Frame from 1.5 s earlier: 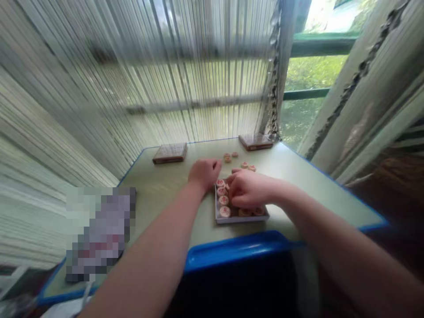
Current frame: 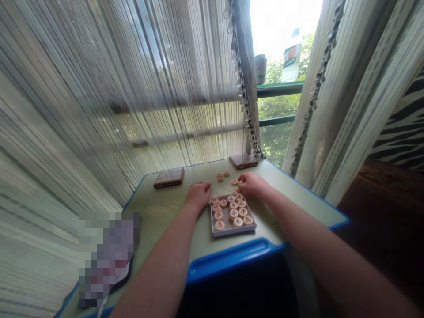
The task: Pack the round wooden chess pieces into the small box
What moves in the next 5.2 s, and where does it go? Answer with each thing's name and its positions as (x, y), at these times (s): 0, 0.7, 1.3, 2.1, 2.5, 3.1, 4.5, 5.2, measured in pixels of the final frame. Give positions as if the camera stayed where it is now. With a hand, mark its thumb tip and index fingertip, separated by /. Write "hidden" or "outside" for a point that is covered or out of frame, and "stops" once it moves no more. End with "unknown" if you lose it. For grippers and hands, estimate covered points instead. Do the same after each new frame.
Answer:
round wooden chess piece: (219, 176) (219, 176) (219, 176) (219, 176) (219, 176) (219, 176) (206, 174) (227, 176)
left hand: (208, 189)/(211, 186) (211, 188)/(211, 181) (210, 188)/(212, 183) (211, 189)/(211, 184) (211, 190)/(212, 186) (213, 186)/(211, 184) (210, 176)/(208, 170) (230, 180)/(228, 173)
right hand: (240, 185)/(238, 182) (236, 182)/(237, 180) (244, 179)/(240, 178) (234, 182)/(235, 178) (242, 183)/(240, 183) (234, 180)/(233, 178) (239, 179)/(234, 180) (230, 177)/(228, 178)

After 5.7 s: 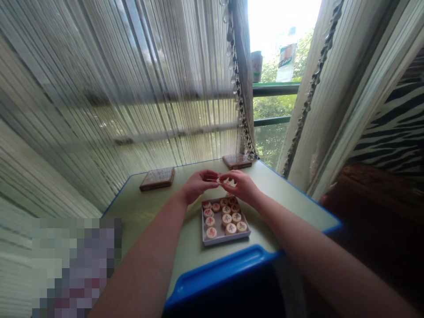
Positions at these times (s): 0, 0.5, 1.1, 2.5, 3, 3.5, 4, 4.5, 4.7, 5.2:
round wooden chess piece: (219, 180) (219, 185) (216, 202) stops
round wooden chess piece: (201, 192) (201, 192) (201, 192) (201, 192) (201, 192) (201, 192) (204, 190) (198, 184) (192, 182) (198, 194)
left hand: (221, 185)/(219, 177) (218, 190)/(219, 179) (199, 185)/(204, 175) (198, 185)/(205, 176) (198, 186)/(206, 177) (202, 188)/(203, 185) (207, 192)/(202, 190) (200, 187)/(199, 183) (196, 183)/(191, 178) (201, 198)/(197, 190)
right hand: (221, 184)/(219, 181) (220, 189)/(220, 187) (216, 209)/(217, 204) (216, 215)/(212, 203) (217, 211)/(212, 202) (219, 193)/(219, 190) (233, 177)/(233, 177) (235, 176)/(234, 178) (235, 176)/(233, 178) (229, 180)/(230, 174)

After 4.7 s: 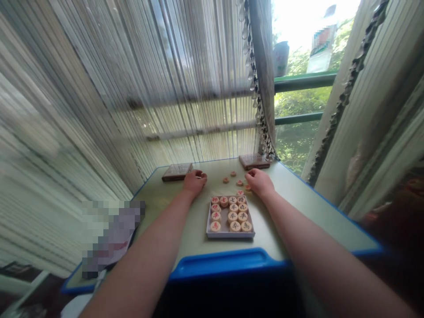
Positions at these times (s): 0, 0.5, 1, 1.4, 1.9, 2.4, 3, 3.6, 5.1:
round wooden chess piece: (205, 177) (206, 187) (214, 197) (223, 199) (228, 202) (226, 208) stops
left hand: (208, 178)/(204, 173) (209, 191)/(207, 184) (216, 200)/(215, 193) (227, 206)/(223, 197) (228, 205)/(229, 199) (228, 212)/(228, 204) (203, 191)/(208, 192) (206, 191)/(211, 194) (208, 192)/(212, 195)
right hand: (248, 174)/(247, 176) (239, 177)/(242, 171) (236, 200)/(234, 194) (232, 203)/(226, 196) (232, 203)/(227, 199) (228, 212)/(226, 208) (229, 211)/(226, 205) (223, 215)/(223, 212) (223, 212)/(224, 213)

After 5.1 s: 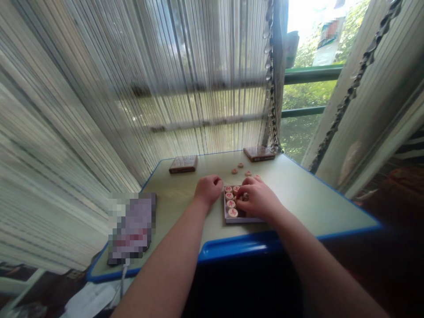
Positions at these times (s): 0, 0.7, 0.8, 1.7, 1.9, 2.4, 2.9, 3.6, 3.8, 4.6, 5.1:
round wooden chess piece: hidden hidden hidden (258, 181) (258, 181) (258, 179) (241, 205) (241, 212) stops
right hand: (238, 199)/(237, 200) (250, 191)/(242, 194) (251, 192)/(243, 195) (259, 177)/(254, 176) (260, 178)/(254, 174) (259, 179)/(255, 176) (245, 212)/(239, 206) (244, 215)/(240, 213) (245, 216)/(241, 218) (248, 217)/(244, 221) (243, 218)/(242, 214)

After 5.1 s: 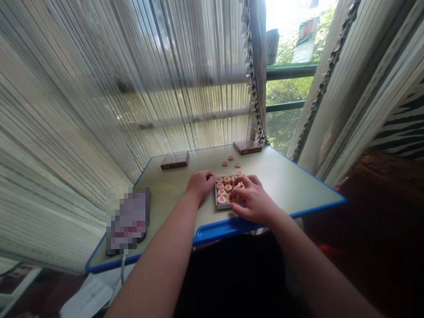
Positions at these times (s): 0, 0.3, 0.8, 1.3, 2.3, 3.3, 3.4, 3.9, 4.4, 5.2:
round wooden chess piece: (238, 165) (238, 165) (238, 165) (237, 165) (227, 183) (228, 191) stops
left hand: (212, 177)/(214, 179) (212, 178)/(214, 179) (212, 178)/(214, 180) (205, 171)/(207, 175) (208, 173)/(210, 176) stops
right hand: (232, 204)/(231, 201) (231, 206)/(230, 201) (239, 190)/(235, 186) (238, 161)/(236, 162) (227, 185)/(228, 183) (229, 195)/(230, 194) (230, 194)/(229, 194) (227, 194)/(227, 194) (231, 193)/(225, 196) (222, 193)/(219, 194)

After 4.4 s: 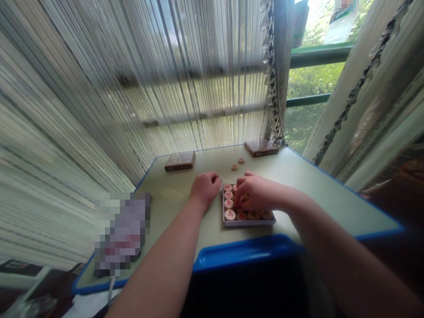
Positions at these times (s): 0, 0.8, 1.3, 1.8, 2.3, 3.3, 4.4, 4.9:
round wooden chess piece: (252, 180) (252, 180) (252, 180) (252, 180) (254, 178) (257, 179) (235, 177) (236, 178)
left hand: (218, 179)/(220, 182) (218, 179)/(220, 182) (218, 179)/(220, 182) (221, 184)/(222, 184) (219, 183)/(220, 185) (218, 182)/(219, 185) (236, 185)/(236, 176) (238, 186)/(235, 177)
right hand: (243, 205)/(235, 209) (232, 206)/(228, 206) (241, 183)/(235, 184) (256, 177)/(250, 177) (255, 176)/(254, 177) (263, 185)/(256, 180) (238, 178)/(239, 178) (236, 181)/(236, 181)

